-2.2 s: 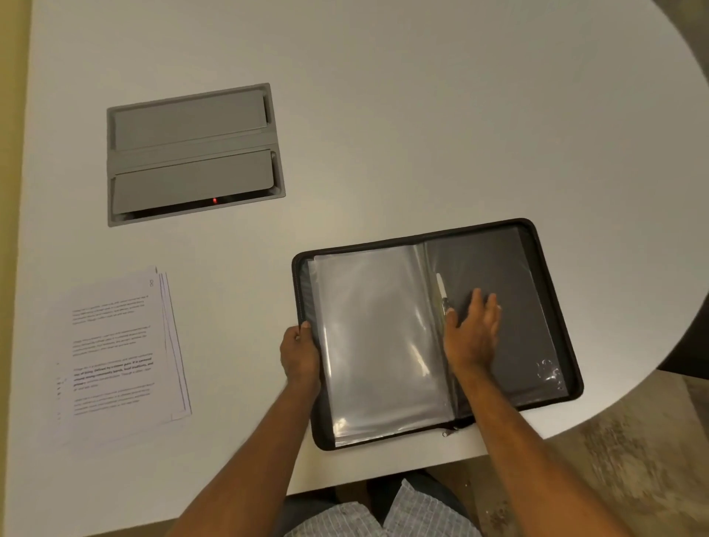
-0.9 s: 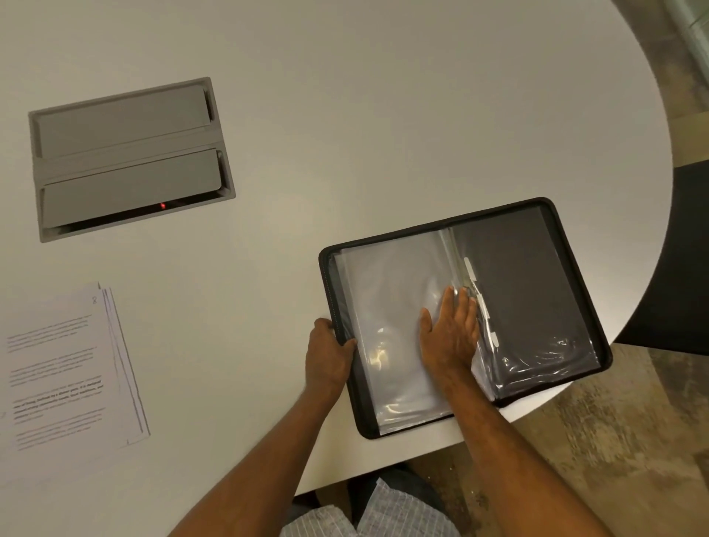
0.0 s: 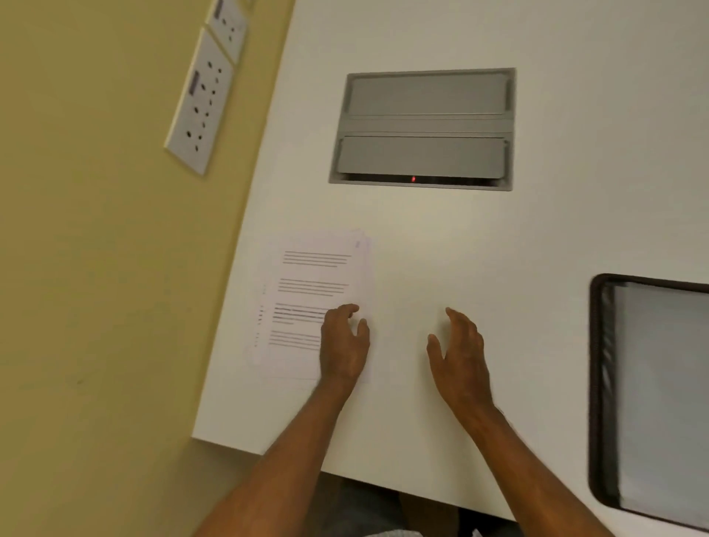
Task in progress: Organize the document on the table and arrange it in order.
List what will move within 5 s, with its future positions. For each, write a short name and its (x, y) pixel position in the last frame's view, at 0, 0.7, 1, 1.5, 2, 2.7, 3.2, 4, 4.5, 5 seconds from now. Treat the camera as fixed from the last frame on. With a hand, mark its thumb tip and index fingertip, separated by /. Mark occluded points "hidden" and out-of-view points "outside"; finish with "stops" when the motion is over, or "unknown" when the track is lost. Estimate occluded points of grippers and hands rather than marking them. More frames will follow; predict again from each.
stack of printed pages: (310, 304) (316, 305) (320, 307) (332, 314) (349, 326) (363, 327) (371, 318) (328, 295) (334, 297) (349, 317)
left hand: (361, 323)/(356, 308) (279, 305)/(259, 298) (287, 313)/(267, 303) (303, 317)/(276, 310) (312, 322)/(286, 321) (320, 320)/(308, 317) (321, 308)/(325, 313) (286, 298)/(296, 294) (281, 297)/(295, 296) (296, 320)/(311, 313)
right hand: (434, 338)/(451, 311) (346, 315)/(367, 304) (348, 318)/(371, 306) (351, 320)/(370, 311) (377, 324)/(379, 318) (387, 323)/(402, 320) (408, 317)/(406, 305) (480, 324)/(469, 321) (463, 321)/(450, 315) (432, 327)/(422, 315)

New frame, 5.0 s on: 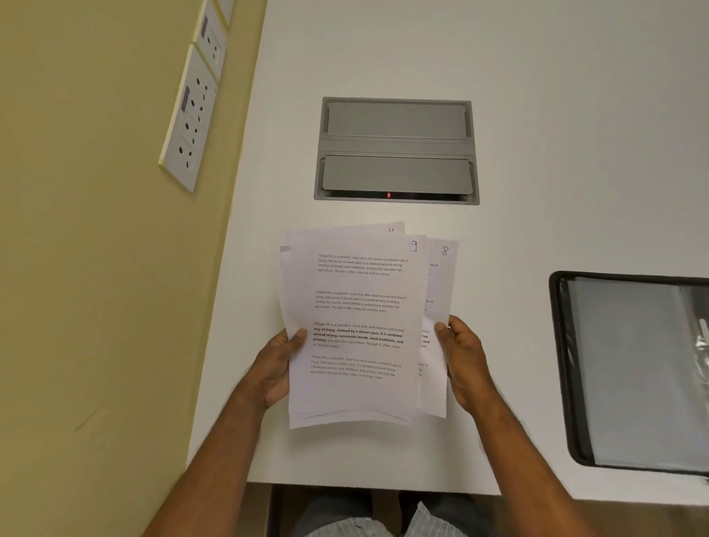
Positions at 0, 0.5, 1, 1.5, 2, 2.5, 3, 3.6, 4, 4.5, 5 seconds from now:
stack of printed pages: (357, 327) (360, 350) (362, 350) (368, 354) (327, 340) (336, 340) (353, 352) (355, 344) (321, 337) (313, 327) (363, 358)
left hand: (307, 334)/(318, 326) (315, 353)/(324, 346) (318, 350)/(323, 340) (323, 356)/(323, 344) (291, 348)/(295, 337) (299, 349)/(303, 331) (310, 358)/(313, 340) (310, 350)/(315, 338) (294, 345)/(297, 332) (279, 337)/(286, 314) (321, 355)/(326, 342)
right hand: (438, 327)/(427, 318) (421, 334)/(422, 335) (412, 341)/(413, 353) (428, 344)/(426, 349) (477, 347)/(472, 355) (454, 335)/(446, 334) (421, 333)/(411, 336) (426, 336)/(421, 345) (478, 339)/(463, 342) (495, 354)/(481, 352) (426, 350)/(420, 349)

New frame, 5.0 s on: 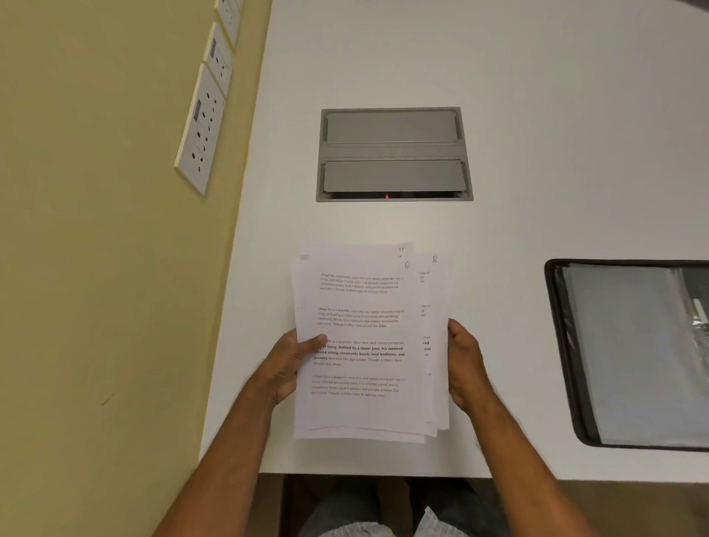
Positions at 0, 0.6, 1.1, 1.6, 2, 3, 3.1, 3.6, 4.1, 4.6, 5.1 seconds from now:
stack of printed pages: (368, 341) (379, 349) (380, 336) (383, 321) (397, 335) (395, 331) (394, 331) (376, 326) (365, 324) (360, 325) (351, 323)
printed page numbered 1: hidden hidden hidden hidden hidden hidden hidden hidden (349, 236) (353, 238) (383, 242)
left hand: (327, 339)/(332, 329) (343, 341)/(339, 328) (333, 333)/(337, 322) (342, 320)/(344, 308) (359, 317)/(335, 296) (352, 330)/(355, 317) (351, 331)/(354, 320) (330, 322)/(318, 291) (317, 318)/(319, 306) (306, 324)/(312, 307) (298, 320)/(300, 304)
right hand: (428, 331)/(422, 330) (422, 326)/(426, 324) (435, 317)/(425, 308) (446, 327)/(438, 319) (443, 322)/(444, 291) (457, 292)/(435, 299) (443, 303)/(433, 304) (425, 310)/(416, 307) (420, 293)/(416, 286) (407, 299)/(403, 310) (407, 294)/(412, 308)

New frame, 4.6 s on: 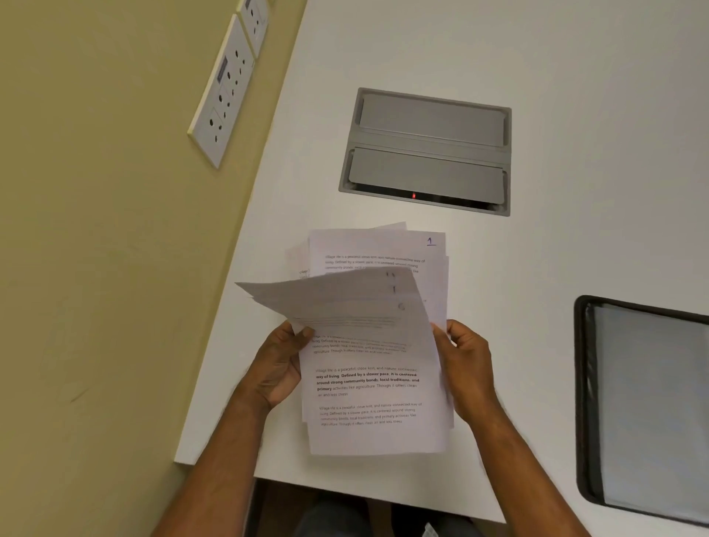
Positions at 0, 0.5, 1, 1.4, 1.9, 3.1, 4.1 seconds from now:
stack of printed pages: (371, 343) (361, 340) (343, 328) (317, 323) (352, 350) (316, 361) (352, 335)
printed page numbered 1: (382, 252) (421, 266) (426, 281) (429, 261) (376, 297) (333, 200) (320, 196)
printed page numbered 3: hidden hidden hidden hidden hidden (318, 365) (354, 340)
left hand: (312, 332)/(320, 313) (303, 327)/(308, 307) (300, 321)/(304, 307) (287, 298)/(290, 286) (300, 310)/(315, 306) (271, 346)/(280, 340) (303, 311)/(313, 306)
right hand: (427, 324)/(422, 336) (429, 320)/(432, 335) (457, 304)/(446, 305) (494, 264)/(496, 256) (424, 304)/(426, 317) (363, 205)/(383, 183) (424, 267)/(419, 267)

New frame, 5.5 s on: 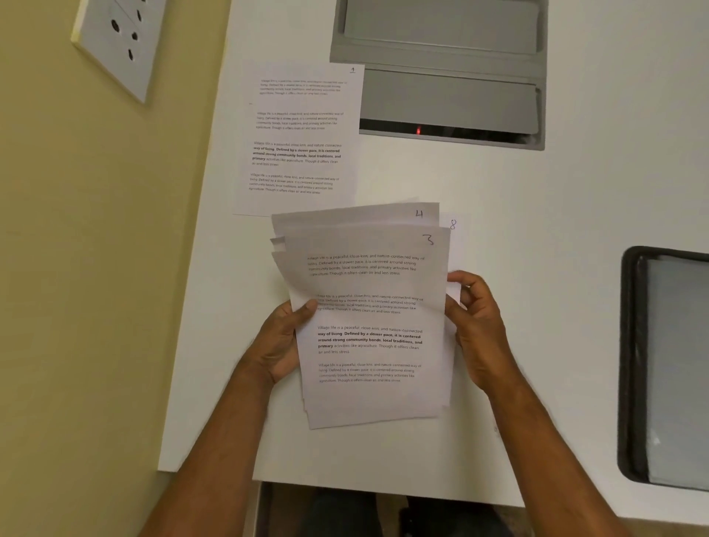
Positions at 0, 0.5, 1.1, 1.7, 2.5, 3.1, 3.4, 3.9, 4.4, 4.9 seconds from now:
stack of printed pages: (373, 319) (372, 323) (358, 314) (353, 317) (337, 346) (360, 340) (418, 315) (488, 305) (519, 303) (518, 310)
printed page numbered 2: hidden (377, 257) (430, 233) (431, 146) (468, 116) stops
printed page numbered 3: (373, 329) (371, 351) (353, 321) (349, 297) (345, 391) (425, 504) (468, 421) (695, 354) outside outside
left hand: (317, 305)/(334, 292) (321, 312)/(338, 302) (304, 299)/(318, 282) (298, 290)/(312, 274) (287, 302)/(305, 284) (325, 299)/(349, 283) (322, 300)/(369, 280) (428, 275)/(422, 260) (432, 277)/(441, 258) (442, 283)/(446, 263)
right hand: (441, 292)/(438, 278) (429, 293)/(442, 295) (474, 234)/(469, 246) (481, 160)/(496, 127) (455, 273)/(462, 265) (436, 308)/(418, 313) (524, 303)/(518, 303) (588, 300)/(618, 269) (677, 296)/(596, 291) (617, 303)/(599, 318)

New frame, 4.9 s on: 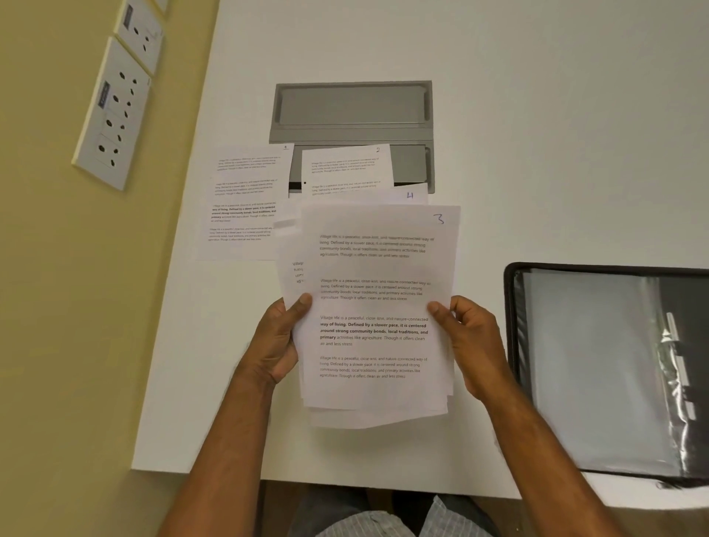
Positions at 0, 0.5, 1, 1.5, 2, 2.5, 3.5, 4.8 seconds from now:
stack of printed pages: (368, 314) (352, 310) (358, 301) (369, 295) (382, 286) (374, 315) (348, 320) (386, 310)
printed page numbered 3: (377, 308) (449, 236) (466, 186) (467, 191) (462, 169) stops
left hand: (310, 298)/(322, 285) (305, 289)/(313, 276) (315, 278)/(322, 270) (329, 271)/(337, 266) (337, 261)/(345, 255) (322, 282)/(339, 274) (297, 283)/(319, 274) (328, 272)/(341, 264)
right hand: (431, 304)/(430, 317) (488, 239)/(483, 257) (496, 193)/(499, 207) (487, 210)/(504, 199) (444, 269)/(457, 268) (470, 256)/(449, 258) (454, 201)/(439, 200) (491, 207)/(480, 209)

